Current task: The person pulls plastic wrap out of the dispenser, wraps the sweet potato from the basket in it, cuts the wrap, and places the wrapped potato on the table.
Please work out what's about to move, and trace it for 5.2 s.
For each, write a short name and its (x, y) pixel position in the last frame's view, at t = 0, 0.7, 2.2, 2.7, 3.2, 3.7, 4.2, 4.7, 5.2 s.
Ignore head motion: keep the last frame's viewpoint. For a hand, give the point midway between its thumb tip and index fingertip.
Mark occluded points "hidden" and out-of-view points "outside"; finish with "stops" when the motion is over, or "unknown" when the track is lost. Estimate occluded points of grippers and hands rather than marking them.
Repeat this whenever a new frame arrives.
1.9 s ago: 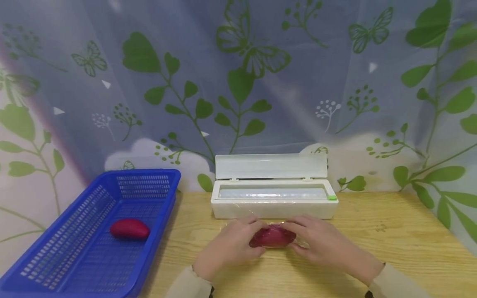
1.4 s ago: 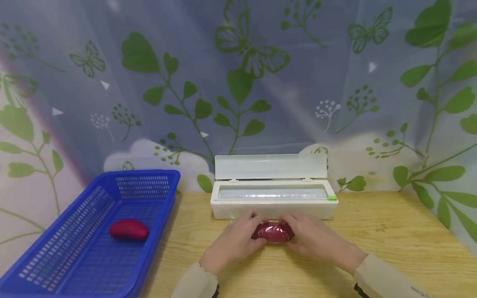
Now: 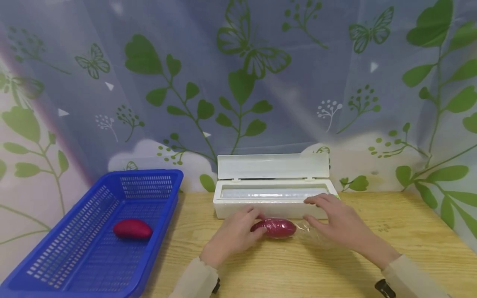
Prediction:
clear plastic wrap sheet: (283, 228) (297, 229) stops
green slide cutter: (334, 197) (334, 197) (333, 196) (331, 196) (313, 198) (312, 198) (309, 199) (279, 198) (270, 197)
left hand: (264, 220) (292, 198) (327, 195) (323, 195) (304, 196) (307, 195) (303, 196) (277, 196) (267, 196)
right hand: (301, 206) (325, 193) stops

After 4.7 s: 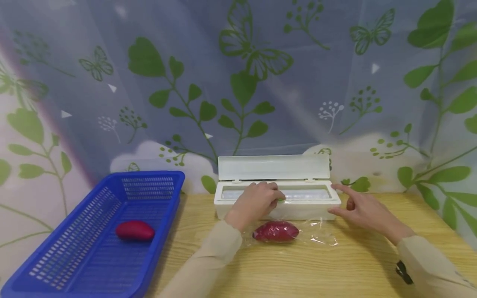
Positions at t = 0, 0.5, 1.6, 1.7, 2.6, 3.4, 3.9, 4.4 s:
green slide cutter: (280, 199) (272, 199) (249, 199) (247, 199) (228, 199) (222, 199) stops
left hand: (278, 197) (269, 197) (245, 197) (244, 197) (227, 197) (227, 197) (280, 225) (279, 228)

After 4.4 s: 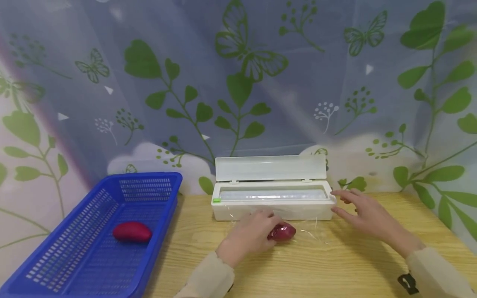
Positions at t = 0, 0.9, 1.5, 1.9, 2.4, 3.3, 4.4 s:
clear plastic wrap sheet: (284, 230) (282, 230) (281, 234) (279, 236) (276, 236) (273, 235) (272, 236)
left hand: (276, 228) (273, 228) (273, 229) (274, 222) (271, 217) (266, 230) (254, 227)
right hand: (326, 199) (300, 219) (299, 231) (295, 232) (278, 229) (275, 229) (285, 228)

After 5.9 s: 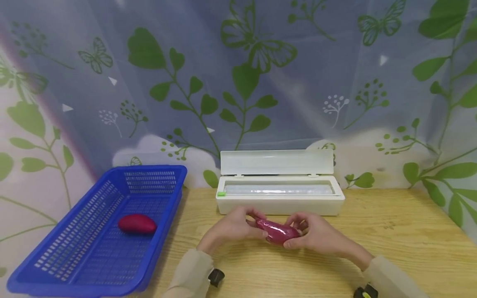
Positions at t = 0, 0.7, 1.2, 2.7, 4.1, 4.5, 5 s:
purple sweet potato: (277, 231) (280, 228) (280, 235) (281, 233) (353, 213) (381, 208) (411, 208)
clear plastic wrap sheet: (277, 231) (280, 228) (280, 235) (281, 233) (353, 213) (381, 208) (411, 208)
left hand: (265, 223) (275, 218) (276, 224) (264, 230) (247, 202) stops
right hand: (283, 230) (286, 217) (286, 222) (284, 230) (351, 215) (376, 211) (401, 207)

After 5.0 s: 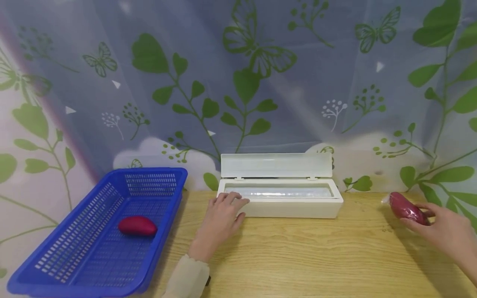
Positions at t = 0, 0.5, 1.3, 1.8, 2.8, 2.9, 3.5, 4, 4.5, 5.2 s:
clear plastic wrap sheet: hidden hidden hidden hidden (281, 187) (281, 187) (278, 185) (279, 180) (278, 177) (280, 174)
left hand: (246, 205) (246, 205) (246, 204) (242, 190) (240, 188) (238, 187) (234, 178) (231, 168) (229, 161) (227, 154)
right hand: (399, 209) (402, 216) (385, 200) (341, 195) (320, 178) (320, 178) (322, 174) (325, 164) (328, 158) (332, 150)

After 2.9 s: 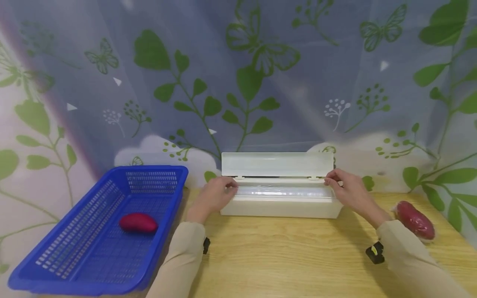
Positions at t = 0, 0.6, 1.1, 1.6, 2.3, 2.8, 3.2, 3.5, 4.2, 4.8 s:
clear plastic wrap sheet: (282, 186) (279, 184) (280, 180) (280, 176) (281, 173) (281, 170) (281, 165) (282, 163) (283, 156) (284, 151)
left hand: (239, 186) (235, 177) (232, 167) (230, 160) (229, 153) (226, 147) (225, 141) (223, 136) (221, 124) (219, 114)
right hand: (322, 178) (324, 174) (327, 164) (330, 157) (335, 150) (337, 143) (340, 136) (342, 131) (348, 119) (351, 109)

